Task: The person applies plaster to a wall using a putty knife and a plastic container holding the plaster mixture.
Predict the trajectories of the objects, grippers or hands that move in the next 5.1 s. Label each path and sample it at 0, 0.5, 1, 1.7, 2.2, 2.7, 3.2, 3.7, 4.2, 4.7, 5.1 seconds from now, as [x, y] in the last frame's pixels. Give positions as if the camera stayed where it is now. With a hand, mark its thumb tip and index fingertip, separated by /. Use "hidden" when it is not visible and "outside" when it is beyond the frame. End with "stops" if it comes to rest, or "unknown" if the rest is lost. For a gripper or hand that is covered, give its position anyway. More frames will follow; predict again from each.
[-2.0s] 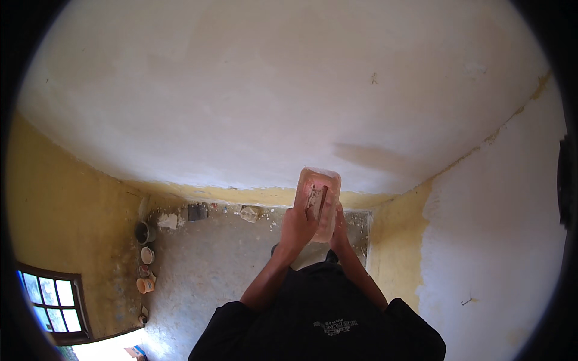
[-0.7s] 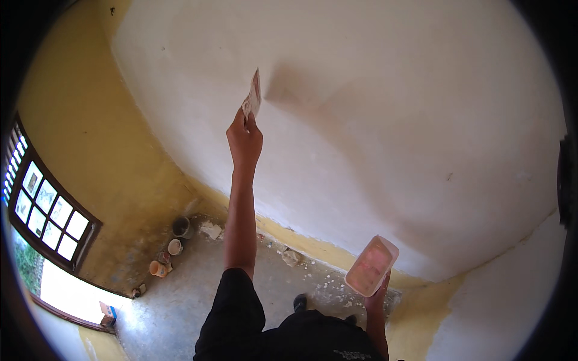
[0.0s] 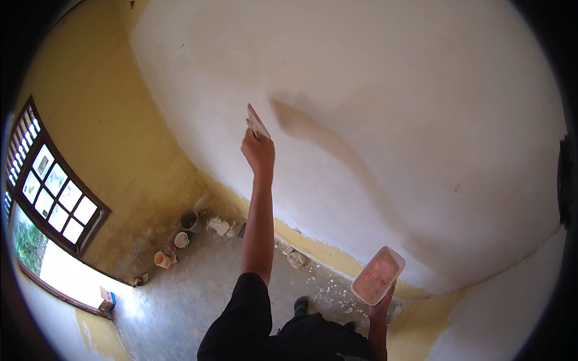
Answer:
plaster-covered red putty knife: [257, 124] [315, 57] [286, 110] [270, 118] [313, 146] [321, 142] [277, 151] [335, 163] [333, 191] [327, 146] [342, 223]
left hand: [263, 132]/[263, 130] [319, 82]/[321, 75] [295, 134]/[290, 115] [270, 130]/[266, 121] [307, 165]/[306, 152] [328, 166]/[321, 145] [279, 159]/[279, 155] [329, 179]/[329, 163] [327, 205]/[326, 189] [331, 169]/[326, 152] [333, 229]/[337, 223]

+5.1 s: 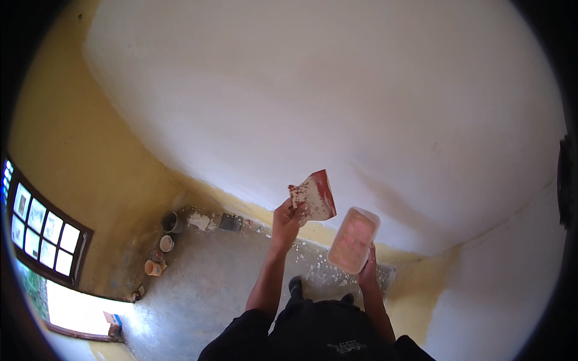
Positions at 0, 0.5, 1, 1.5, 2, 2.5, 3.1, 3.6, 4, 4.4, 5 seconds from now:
plaster-covered red putty knife: [313, 197] [344, 239] [349, 237] [344, 231] [339, 226] [333, 230] [238, 97] [252, 145] [229, 100] [311, 145] [333, 175]
pink plastic plaster container: [353, 240] [347, 238] [349, 241] [349, 239] [344, 240] [352, 239] [356, 241] [360, 239] [365, 246] [375, 249] [377, 253]
left hand: [305, 204]/[307, 198] [335, 244]/[336, 237] [340, 242]/[340, 238] [335, 236]/[336, 232] [330, 236]/[330, 233] [321, 233]/[325, 226] [251, 120]/[239, 104] [258, 159]/[257, 155] [235, 122]/[231, 109] [305, 166]/[303, 150] [327, 194]/[326, 178]
right hand: [371, 247]/[364, 238] [363, 244]/[356, 235] [366, 246]/[359, 237] [366, 242]/[357, 234] [359, 240]/[354, 234] [366, 242]/[356, 236] [374, 245]/[364, 236] [378, 244]/[367, 236] [383, 251]/[373, 242] [386, 254]/[384, 245] [389, 259]/[386, 249]

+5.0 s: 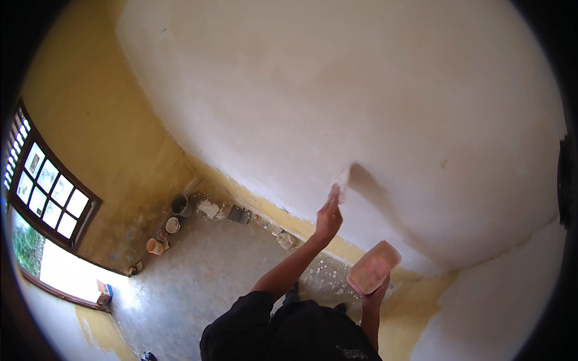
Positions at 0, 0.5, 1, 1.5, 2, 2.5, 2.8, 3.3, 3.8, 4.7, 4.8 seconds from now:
plaster-covered red putty knife: [341, 183] [293, 123] [308, 135] [324, 111] [248, 98] [385, 67] [285, 40] [248, 108] [319, 40] [273, 133] [283, 137]
left hand: [332, 200]/[334, 184] [301, 139]/[299, 133] [306, 150]/[307, 142] [321, 139]/[321, 115] [256, 105]/[259, 105] [373, 97]/[372, 72] [297, 72]/[287, 48] [256, 120]/[258, 118] [328, 76]/[324, 54] [284, 151]/[276, 136] [292, 154]/[284, 140]

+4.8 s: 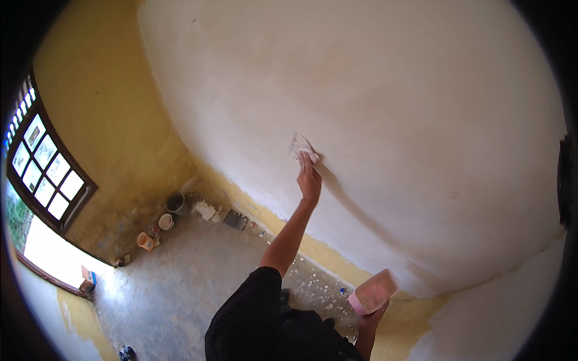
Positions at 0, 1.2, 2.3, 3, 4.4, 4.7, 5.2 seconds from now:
plaster-covered red putty knife: [304, 149] [373, 180] [276, 192] [324, 174] [331, 175] [239, 118] [254, 137]
pink plastic plaster container: [372, 292] [369, 286] [369, 288] [368, 287] [369, 285] [364, 285] [361, 278]
left hand: [311, 167]/[306, 152] [361, 205]/[367, 185] [279, 198]/[279, 196] [319, 190]/[317, 177] [323, 187]/[324, 178] [246, 126]/[240, 118] [259, 149]/[258, 144]
right hand: [388, 299]/[381, 289] [381, 293]/[379, 284] [384, 295]/[378, 286] [382, 293]/[376, 284] [384, 290]/[378, 282] [375, 290]/[375, 280] [368, 284]/[365, 273]

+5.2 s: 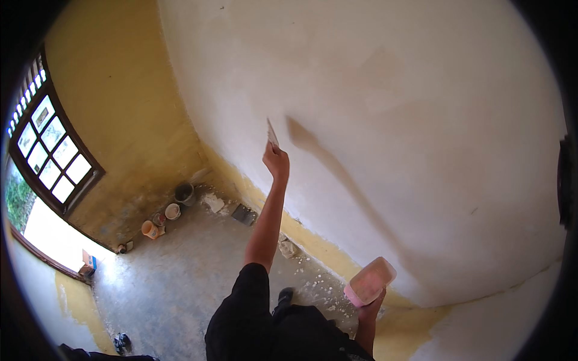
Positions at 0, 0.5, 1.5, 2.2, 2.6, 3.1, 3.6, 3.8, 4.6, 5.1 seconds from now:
plaster-covered red putty knife: [272, 134] [318, 125] [441, 136] [343, 262] [310, 244] [274, 175] [292, 108] [315, 135] [305, 128] [321, 168]
pink plastic plaster container: [370, 282] [369, 287] [371, 282] [340, 253] [320, 245] [327, 253] [340, 269] stops
left hand: [276, 147]/[275, 141] [314, 144]/[314, 131] [423, 159]/[430, 143] [338, 262]/[338, 259] [301, 246]/[306, 242] [266, 182]/[269, 172] [298, 132]/[291, 113] [309, 160]/[308, 139] [300, 150]/[301, 136] [313, 190]/[316, 171]
right hand: [377, 288]/[374, 277] [384, 292]/[376, 282] [386, 291]/[379, 281] [352, 261]/[354, 255] [335, 250]/[333, 245] [342, 259]/[339, 256] [354, 276]/[348, 268] stops

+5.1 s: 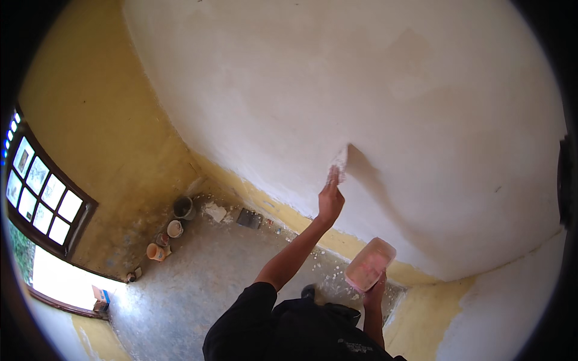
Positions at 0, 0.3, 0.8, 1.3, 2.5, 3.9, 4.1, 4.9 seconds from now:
plaster-covered red putty knife: [340, 163] [261, 118] [348, 156] [334, 146] [342, 168] [315, 152] [308, 163] [259, 168]
left hand: [334, 188]/[335, 168] [271, 127]/[268, 119] [335, 181]/[339, 158] [338, 170]/[337, 150] [337, 189]/[337, 173] [322, 167]/[318, 155] [309, 176]/[307, 168] [265, 171]/[265, 169]

